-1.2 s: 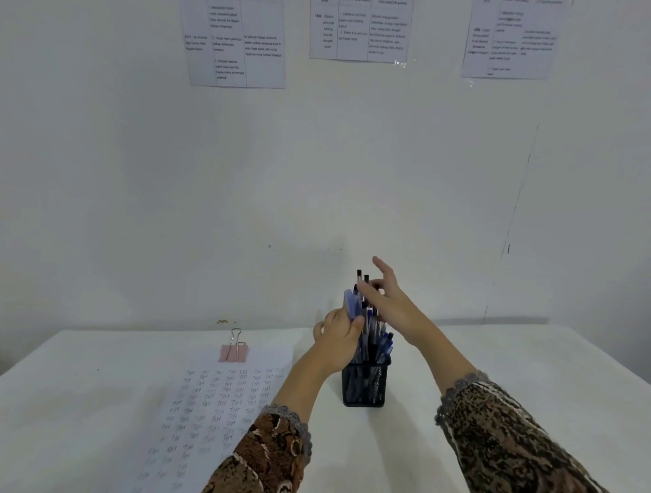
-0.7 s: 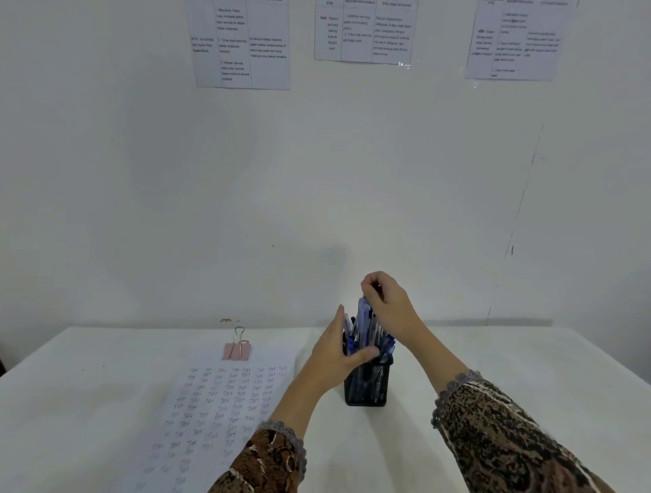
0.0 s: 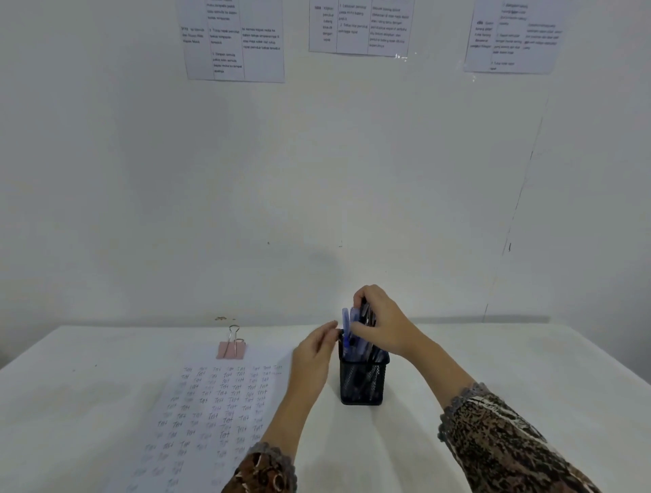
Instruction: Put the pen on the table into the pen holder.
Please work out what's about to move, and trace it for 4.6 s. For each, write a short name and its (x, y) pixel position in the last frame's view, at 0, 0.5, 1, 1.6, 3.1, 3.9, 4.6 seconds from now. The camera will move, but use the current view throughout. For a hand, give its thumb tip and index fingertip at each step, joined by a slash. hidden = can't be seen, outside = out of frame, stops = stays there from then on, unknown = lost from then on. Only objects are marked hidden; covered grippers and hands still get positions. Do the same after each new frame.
bunch of blue and black pens: (361, 341) (361, 342) (362, 341) (362, 344) (364, 342) (363, 344) (348, 338)
black mesh pen holder: (362, 380) (362, 380) (362, 380) (362, 380) (362, 380) (362, 382) (346, 373)
left hand: (334, 328)/(344, 322) (345, 313)/(348, 320) (359, 331)/(351, 308) (356, 319)/(351, 305) (350, 321)/(344, 306) (335, 344)/(357, 339) (327, 349)/(330, 333)
right hand: (351, 321)/(354, 310) (349, 299)/(340, 300) (371, 313)/(355, 291) (363, 320)/(354, 298) (375, 324)/(371, 310) (386, 336)/(357, 333) (366, 335)/(340, 331)

